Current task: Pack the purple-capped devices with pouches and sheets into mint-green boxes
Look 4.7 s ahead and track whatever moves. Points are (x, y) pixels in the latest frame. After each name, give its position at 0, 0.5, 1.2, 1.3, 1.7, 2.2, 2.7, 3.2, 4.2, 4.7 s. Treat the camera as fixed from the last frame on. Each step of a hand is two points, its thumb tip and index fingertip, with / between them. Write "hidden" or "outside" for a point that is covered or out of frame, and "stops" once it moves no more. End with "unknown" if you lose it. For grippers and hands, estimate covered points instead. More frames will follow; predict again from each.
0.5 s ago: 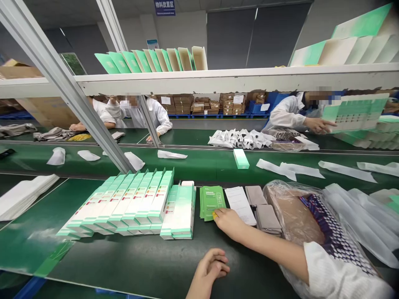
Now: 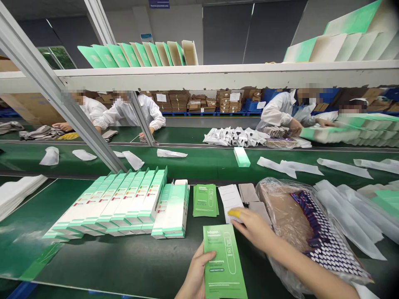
green leaflet: (223, 261) (222, 256) (224, 256) (223, 261) (218, 256) (218, 255) (220, 248) (221, 240) (232, 211) (235, 222)
white instruction sheet: (231, 202) (233, 203) (241, 259) (241, 269) (235, 263) (235, 263) (235, 259) (235, 252) (222, 203) (224, 222)
grey pouch: (260, 211) (260, 211) (260, 211) (260, 211) (258, 215) (256, 218) (245, 237) (236, 229) (222, 214) (225, 222)
device in white sleeve: (171, 153) (171, 153) (171, 153) (171, 153) (171, 153) (171, 153) (171, 153) (171, 153) (226, 154) (283, 229)
left hand: (217, 250)/(217, 238) (213, 240)/(230, 244) (235, 243)/(237, 234) (234, 242)/(236, 236) (230, 240)/(229, 234) (229, 241)/(228, 235) (229, 233)/(229, 228) (239, 231)/(238, 212) (221, 211)/(222, 204) unknown
right hand: (233, 227)/(227, 220) (247, 218)/(240, 214) (239, 229)/(232, 214) (234, 234)/(229, 221) (257, 208)/(262, 204) (255, 215)/(260, 198) (250, 228)/(249, 217) (242, 222)/(236, 210) (225, 142)/(226, 143) (249, 200)/(251, 203)

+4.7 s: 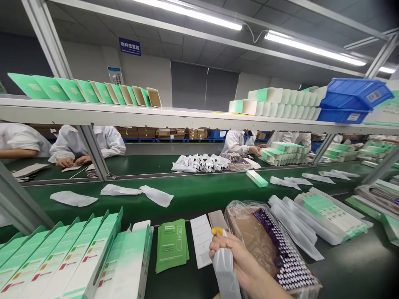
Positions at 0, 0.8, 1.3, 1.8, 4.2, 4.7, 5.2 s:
green leaflet: (207, 266) (215, 295) outside (208, 295) hidden hidden (219, 266)
white instruction sheet: (194, 268) outside outside outside hidden hidden outside
grey pouch: (194, 270) (202, 293) outside hidden hidden hidden hidden
device in white sleeve: (226, 272) (231, 282) outside outside hidden hidden (218, 294)
right hand: (216, 235)/(218, 237) (234, 246)/(231, 229) (206, 270)/(204, 251) (207, 269)/(202, 257) unknown

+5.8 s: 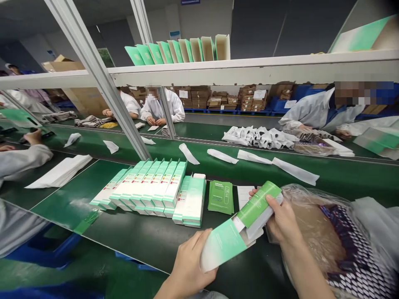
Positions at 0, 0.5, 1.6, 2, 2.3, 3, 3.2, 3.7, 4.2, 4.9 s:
green leaflet: (257, 205) (251, 216) (233, 249) (239, 250) hidden hidden hidden hidden hidden hidden
device in white sleeve: (262, 220) (262, 211) (246, 252) (251, 253) (252, 241) hidden hidden hidden hidden hidden
mint-green box: (224, 243) (243, 235) (259, 244) (265, 246) (266, 237) (266, 230) (266, 232) (269, 239) (271, 235) (268, 231)
purple batteries: hidden hidden (314, 267) (336, 252) (262, 243) (258, 242) (263, 242) hidden hidden hidden
left hand: (208, 264)/(212, 231) (235, 259)/(225, 227) (255, 270)/(244, 239) (264, 270)/(252, 240) (268, 254)/(257, 229) (253, 238)/(258, 224) (255, 239)/(260, 228) (264, 274)/(258, 249) (260, 253)/(257, 245) (246, 257)/(248, 242)
right hand: (266, 194)/(265, 189) (251, 223)/(251, 202) (306, 263)/(306, 265) (323, 252)/(319, 244) (271, 251)/(265, 245) (262, 232)/(255, 221) (271, 235)/(258, 223) (273, 246)/(263, 236) (268, 250)/(263, 237) (263, 246)/(256, 233)

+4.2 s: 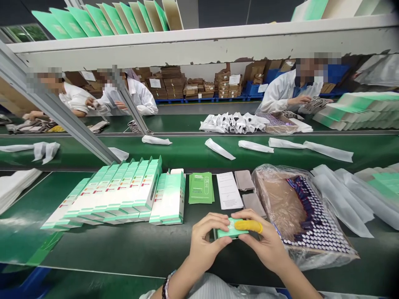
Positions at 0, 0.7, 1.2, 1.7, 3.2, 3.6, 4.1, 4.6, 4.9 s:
mint-green box: (232, 228) (227, 228) (208, 146) (255, 136) stops
green leaflet: (201, 188) (201, 188) (201, 188) (198, 189) (209, 232) (211, 240) (210, 237) (214, 223) (216, 220)
white instruction sheet: (229, 190) (229, 190) (229, 190) (229, 190) (224, 234) (228, 245) (226, 244) (228, 238) (232, 239)
grey pouch: (244, 180) (244, 180) (244, 180) (244, 180) (244, 180) (244, 180) (243, 183) (234, 217) (230, 217)
left hand: (232, 241)/(229, 233) (221, 247)/(221, 233) unknown
right hand: (240, 235)/(235, 224) (236, 232)/(228, 222) (214, 145)/(215, 145) (202, 205)/(198, 197) (229, 242)/(225, 231) (232, 203)/(229, 197) (245, 184)/(244, 175) (233, 206)/(234, 198) (231, 212)/(227, 202)

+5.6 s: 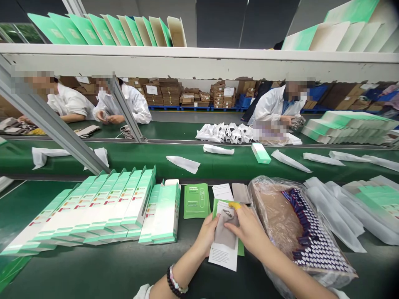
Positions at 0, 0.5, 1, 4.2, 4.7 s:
green leaflet: (216, 216) (215, 214) (217, 214) hidden (262, 288)
white instruction sheet: (224, 249) (223, 252) (222, 255) hidden outside
grey pouch: (226, 228) (225, 233) (229, 237) hidden (262, 297)
device in white sleeve: hidden hidden hidden (257, 287) (249, 252)
right hand: (228, 223)/(227, 208) (226, 225)/(226, 222) (226, 225)/(231, 227) outside/(243, 265) (259, 261)/(250, 223)

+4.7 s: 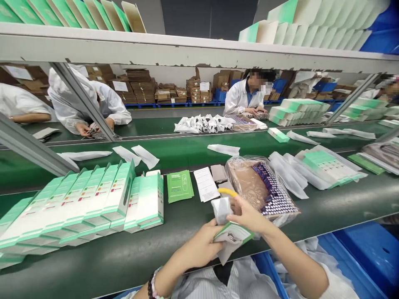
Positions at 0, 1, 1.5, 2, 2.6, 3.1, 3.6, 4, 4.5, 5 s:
green leaflet: (232, 232) (216, 223) (217, 219) (242, 195) (225, 187) (206, 216) (201, 223) stops
white instruction sheet: (229, 247) (214, 251) (207, 250) (223, 220) hidden hidden hidden hidden hidden hidden
device in white sleeve: (222, 210) (214, 216) (223, 232) (246, 214) (230, 197) (217, 214) (210, 222) (212, 221) stops
mint-green box: (150, 198) (150, 198) (145, 197) (180, 193) (206, 227) (205, 219) (212, 221) stops
left hand: (224, 244)/(239, 232) (225, 223)/(212, 201) (178, 199)/(164, 183) (175, 214)/(172, 189) (201, 241)/(203, 222) (215, 229)/(199, 202) (223, 231)/(213, 211) (222, 233)/(215, 213) (220, 231)/(211, 210) (220, 230)/(211, 210)
right hand: (229, 213)/(222, 190) (217, 215)/(215, 202) (220, 206)/(219, 199) (245, 186)/(243, 179) (228, 182)/(231, 177) (210, 226)/(210, 196) (214, 230)/(208, 214) (234, 212)/(224, 203) (245, 209)/(243, 212) (246, 201)/(246, 207)

